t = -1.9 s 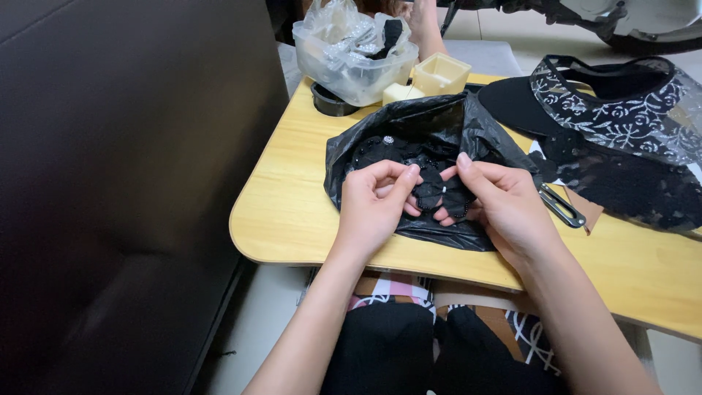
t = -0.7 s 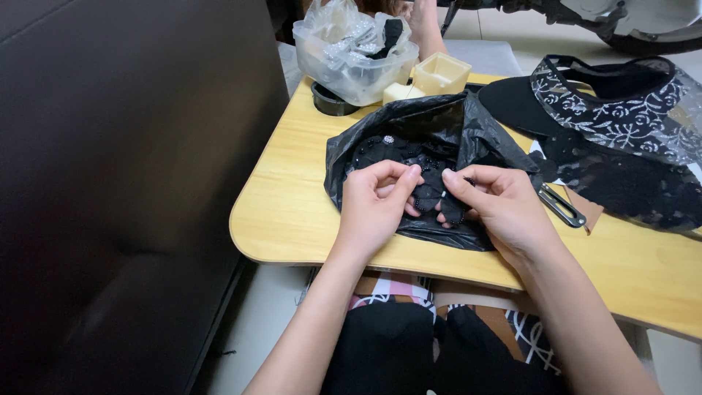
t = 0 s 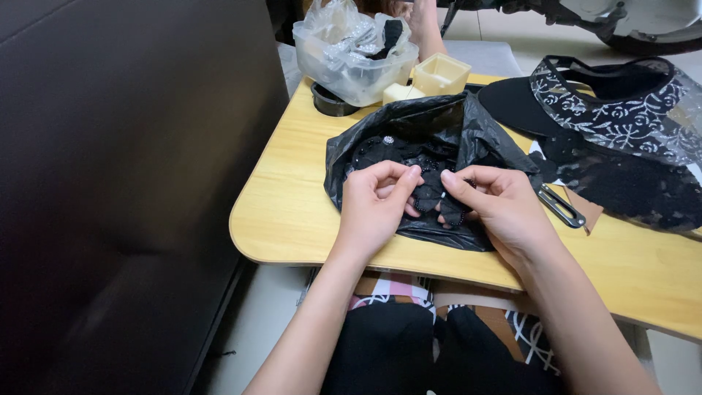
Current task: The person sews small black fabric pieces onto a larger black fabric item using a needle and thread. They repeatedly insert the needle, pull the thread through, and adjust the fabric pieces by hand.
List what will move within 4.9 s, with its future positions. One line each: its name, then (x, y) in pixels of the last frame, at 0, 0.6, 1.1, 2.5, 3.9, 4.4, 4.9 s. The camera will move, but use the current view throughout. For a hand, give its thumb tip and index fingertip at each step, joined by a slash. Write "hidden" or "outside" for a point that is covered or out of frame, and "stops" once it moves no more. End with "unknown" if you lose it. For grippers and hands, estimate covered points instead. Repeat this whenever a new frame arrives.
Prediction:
right hand: (440, 175)/(438, 189) (437, 178)/(435, 186) (435, 200)/(442, 191) (439, 199)/(445, 191) (427, 218)/(432, 195) stops

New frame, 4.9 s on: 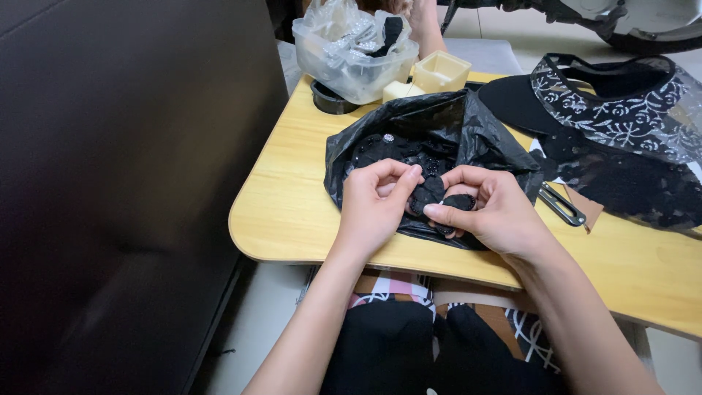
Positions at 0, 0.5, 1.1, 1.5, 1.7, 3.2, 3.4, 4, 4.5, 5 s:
black fabric flower: (441, 201) (441, 201) (441, 201) (441, 201) (441, 201) (442, 201) (468, 190) (520, 120) hidden hidden
left hand: (418, 170)/(423, 175) (418, 170)/(422, 175) (418, 171)/(423, 175) (418, 170)/(423, 175) (418, 171)/(423, 176) (415, 170)/(420, 175) (413, 166)/(421, 175) (417, 169)/(421, 185) (429, 186)/(436, 182) (388, 154)/(396, 173)
right hand: (427, 213)/(432, 192) (428, 211)/(432, 192) (427, 212)/(430, 194) (427, 210)/(432, 192) (428, 211)/(431, 193) (426, 217)/(432, 196) (449, 205)/(459, 184) (502, 113)/(512, 97) (420, 159)/(413, 158) (440, 186)/(439, 186)

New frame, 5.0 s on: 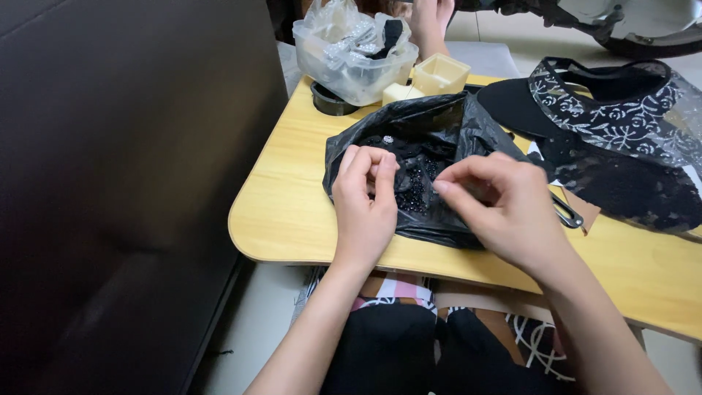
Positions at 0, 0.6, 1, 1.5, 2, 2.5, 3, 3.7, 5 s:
sewing needle: hidden (507, 125) hidden hidden hidden (442, 172) (448, 170) (469, 161) hidden
left hand: (388, 156)/(395, 174) (410, 167)/(408, 187) (415, 171)/(414, 187) (437, 192)/(439, 188) (437, 193)/(435, 196) (439, 198)/(443, 199) (442, 199)/(443, 200) (438, 199)/(435, 200) (275, 157)/(277, 161)
right hand: (439, 188)/(438, 188) (496, 141)/(495, 156) (559, 115)/(562, 124) (443, 184)/(445, 177) (443, 189)/(447, 180) (438, 192)/(443, 183) (446, 189)/(449, 181) (468, 176)/(472, 172) (513, 163)/(516, 161)

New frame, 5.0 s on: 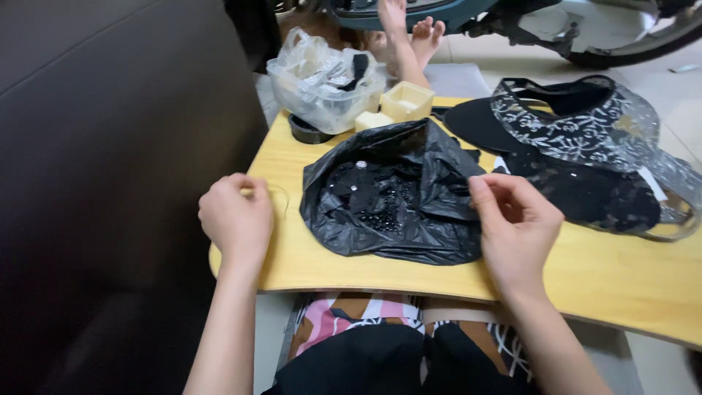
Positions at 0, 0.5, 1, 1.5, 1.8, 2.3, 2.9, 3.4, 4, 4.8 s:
cream wax block: (372, 121) (372, 121) (372, 121) (372, 121) (372, 124) (373, 126) (284, 130) (280, 170) (279, 171) (262, 169)
left hand: (254, 186)/(257, 189) (314, 140)/(312, 133) (307, 150)/(305, 134) (305, 137)/(314, 137) (366, 130)/(351, 136) (389, 139)/(356, 127) (278, 128)/(264, 138) (282, 163)/(265, 162) (287, 165)/(269, 158) (251, 154)/(247, 154)
right hand: (474, 179)/(476, 176) (473, 181)/(474, 180) (468, 182)/(469, 181) (466, 182)/(467, 180) (469, 183)/(470, 180) (467, 184)/(468, 183) (466, 177)/(464, 177) (307, 181)/(300, 181) (297, 180)/(294, 185) (320, 173)/(325, 156)

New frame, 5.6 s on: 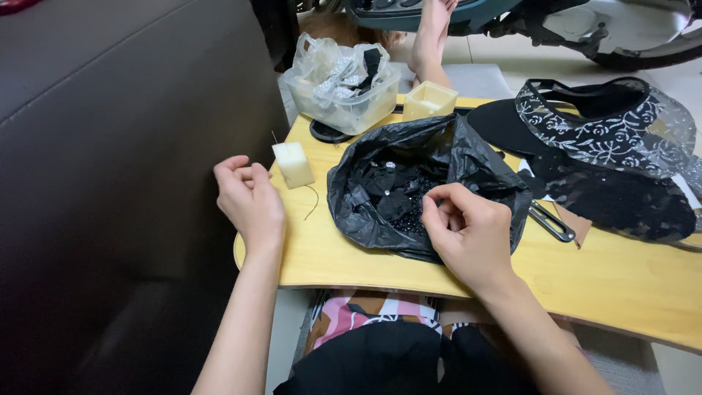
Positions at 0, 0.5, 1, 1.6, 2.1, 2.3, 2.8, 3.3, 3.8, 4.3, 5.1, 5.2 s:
black fabric flower with rhinestone: (389, 194) hidden hidden hidden (407, 163) (423, 169) (417, 165) (423, 174) (428, 166) (420, 169) (415, 168) (413, 172)
left hand: (253, 168)/(245, 163) (398, 174)/(404, 179) (362, 170)/(386, 151) (381, 170)/(404, 152) (384, 145)/(381, 165) (422, 153)/(418, 180) (407, 148)/(396, 160) (423, 148)/(413, 162) (431, 181)/(425, 151) (408, 162)/(416, 149) (396, 158)/(400, 149) (391, 158)/(395, 149)
right hand: (430, 201)/(424, 205) (422, 201)/(419, 197) (471, 184)/(465, 138) (445, 165)/(441, 158) (437, 171)/(428, 164) (434, 175)/(426, 174) (424, 180)/(432, 184) (424, 166)/(422, 162) (438, 164)/(433, 158) (430, 173)/(420, 165) (434, 170)/(432, 171) (444, 166)/(443, 167)

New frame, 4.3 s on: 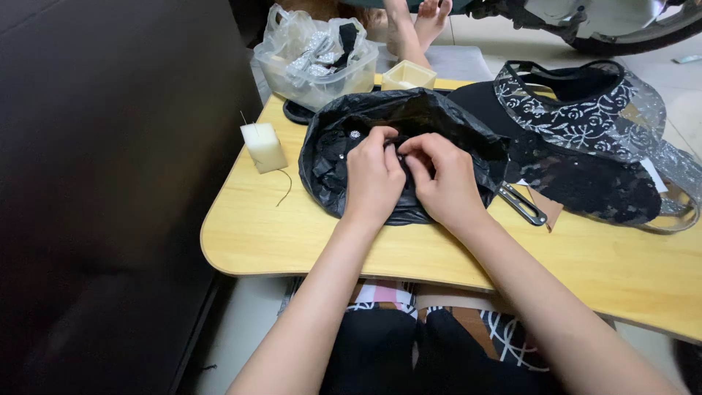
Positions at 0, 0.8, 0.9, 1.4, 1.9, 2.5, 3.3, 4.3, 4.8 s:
left hand: (387, 146)/(396, 133) (375, 142)/(379, 133) (370, 142)/(374, 132) (375, 139)/(378, 130) (380, 143)/(384, 134) stops
right hand: (410, 158)/(400, 149) (414, 155)/(412, 156) (425, 150)/(423, 152) (430, 151)/(420, 144) (415, 162)/(408, 148) (463, 246)/(462, 236) (463, 227)/(463, 225) (457, 229)/(457, 229) (444, 212)/(447, 210)

